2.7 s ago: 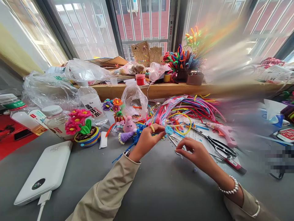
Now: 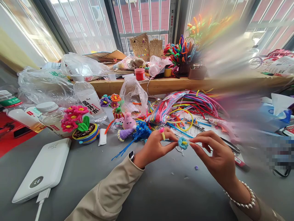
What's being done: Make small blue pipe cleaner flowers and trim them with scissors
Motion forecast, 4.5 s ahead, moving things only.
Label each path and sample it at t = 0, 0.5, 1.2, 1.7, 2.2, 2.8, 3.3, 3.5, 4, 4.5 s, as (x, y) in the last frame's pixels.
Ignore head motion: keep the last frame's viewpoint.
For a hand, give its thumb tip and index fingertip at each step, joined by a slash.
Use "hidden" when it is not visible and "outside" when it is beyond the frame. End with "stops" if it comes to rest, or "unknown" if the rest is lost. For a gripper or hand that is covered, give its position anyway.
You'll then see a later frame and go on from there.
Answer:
light blue pipe cleaner flower: (183, 143) (183, 144) (183, 144) (183, 144) (180, 138) (176, 133) (175, 140) (175, 139) (177, 142) (177, 143)
tiny yellow pipe cleaner piece: (184, 143) (184, 143) (184, 143) (184, 143) (181, 138) (176, 131) (175, 138) (175, 138) hidden hidden
left hand: (181, 144)/(179, 145) (180, 145)/(179, 146) (180, 145)/(179, 146) (180, 145)/(179, 146) (178, 140)/(177, 141) (176, 139)/(181, 142) (175, 146)/(178, 155) stops
right hand: (193, 144)/(192, 143) (190, 145)/(188, 144) (190, 145)/(189, 145) (190, 145)/(188, 145) (197, 140)/(196, 135) (192, 131)/(187, 131) (181, 137)/(179, 138) (178, 137)/(177, 139) (179, 135)/(180, 141) (180, 138)/(179, 143)

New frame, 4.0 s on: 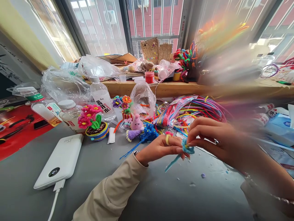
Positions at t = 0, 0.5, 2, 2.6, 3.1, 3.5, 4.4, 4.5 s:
light blue pipe cleaner flower: (187, 147) (187, 148) (184, 138) (183, 140) (182, 136) (181, 135) (165, 120) (159, 116)
tiny yellow pipe cleaner piece: hidden hidden (185, 138) (184, 139) (183, 136) (181, 134) hidden hidden
left hand: (186, 152)/(187, 161) (185, 152)/(187, 162) (181, 142)/(183, 139) (180, 141)/(182, 139) (179, 139)/(181, 138) (178, 137)/(177, 137) (167, 125)/(167, 127) (162, 121)/(162, 121)
right hand: (190, 141)/(190, 146) (192, 143)/(190, 149) (191, 137)/(190, 140) (188, 138)/(188, 140) (189, 133)/(189, 136) (191, 127)/(190, 129) (168, 137)/(171, 140) (170, 139)/(173, 142)

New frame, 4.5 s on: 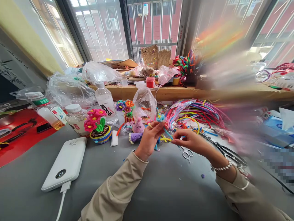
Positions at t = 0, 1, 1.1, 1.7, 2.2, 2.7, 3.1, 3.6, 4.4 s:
light blue pipe cleaner flower: (161, 119) (153, 114) (153, 114) (153, 114) (152, 114) (150, 113) (145, 112) (150, 113) (167, 125)
red and black lighter: hidden hidden hidden (246, 174) (246, 174) (247, 174) (240, 169) (222, 158) (186, 137)
left hand: (165, 124)/(164, 124) (156, 119)/(154, 120) (156, 119)/(154, 120) (156, 118)/(154, 118) (155, 118)/(153, 118) (152, 117)/(151, 117) (148, 115)/(148, 114) (152, 117)/(153, 116) (165, 128)/(165, 128)
right hand: (172, 141)/(175, 143) (219, 143)/(217, 143) (225, 143)/(222, 141) unknown

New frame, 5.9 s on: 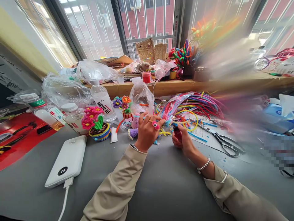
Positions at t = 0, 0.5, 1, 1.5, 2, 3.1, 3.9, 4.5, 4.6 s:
light blue pipe cleaner flower: (168, 123) (168, 122) (168, 122) (168, 123) (169, 123) (169, 122) (154, 111) (159, 112) (153, 110)
red and black lighter: (177, 132) (177, 132) (177, 132) (177, 133) (177, 133) (177, 132) (169, 141) stops
left hand: (162, 123)/(165, 121) (162, 123)/(166, 121) (163, 123)/(166, 121) (163, 123)/(166, 121) (164, 123)/(167, 122) (164, 122)/(165, 121) (156, 116)/(157, 115) (169, 123)/(169, 122) (164, 120)/(165, 119)
right hand: (177, 123)/(178, 140) (177, 124)/(178, 140) (176, 125)/(178, 141) (177, 125)/(178, 140) (176, 125)/(178, 140) (178, 124)/(179, 140) (175, 136)/(171, 131) (170, 138)/(167, 146) (172, 138)/(169, 142)

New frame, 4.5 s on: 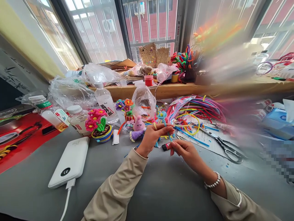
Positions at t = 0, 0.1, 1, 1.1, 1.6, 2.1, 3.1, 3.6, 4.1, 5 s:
light blue pipe cleaner flower: (161, 115) (155, 113) (141, 105) (142, 105) (151, 110) (150, 109) (152, 111) (164, 117) (158, 109) (160, 109)
red and black lighter: (168, 147) (169, 146) (168, 106) (166, 107) hidden hidden hidden hidden hidden hidden
small silver scissors: hidden hidden (184, 146) (184, 146) (184, 146) (184, 146) (197, 145) (180, 142) (181, 143) (175, 154)
left hand: (171, 127)/(171, 126) (166, 123)/(167, 123) (149, 114)/(147, 115) (149, 114)/(148, 115) (158, 119)/(157, 118) (157, 118)/(155, 117) (158, 118)/(158, 119) (173, 125)/(170, 128) (171, 126)/(168, 125) (171, 126)/(169, 125)
right hand: (172, 141)/(169, 150) (174, 141)/(170, 146) (169, 111)/(168, 107) (166, 111)/(167, 106) (156, 133)/(157, 139) (188, 143)/(192, 147) (192, 142)/(194, 146) (175, 148)/(179, 154) (178, 147)/(178, 157) (181, 164)/(179, 174)

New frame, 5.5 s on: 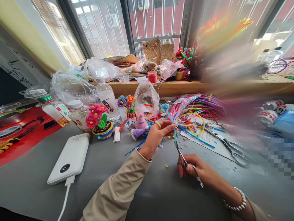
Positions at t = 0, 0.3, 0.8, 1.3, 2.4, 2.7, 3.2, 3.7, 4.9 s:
light blue pipe cleaner flower: (164, 107) (163, 108) (164, 108) (162, 107) (164, 108) (163, 108) (160, 107) (156, 105) (161, 108)
left hand: (177, 126)/(174, 125) (177, 126)/(173, 126) (176, 125)/(172, 125) (174, 124)/(170, 123) (176, 126)/(172, 126) (175, 125)/(171, 124) (174, 123)/(169, 123) (170, 121)/(166, 120) (176, 126)/(171, 125)
right hand: (186, 167)/(183, 178) (184, 164)/(177, 175) (190, 167)/(183, 180) (190, 164)/(183, 177) (187, 166)/(185, 179) (186, 165)/(187, 178) (183, 163)/(187, 175) (183, 161)/(187, 173) (183, 164)/(188, 175)

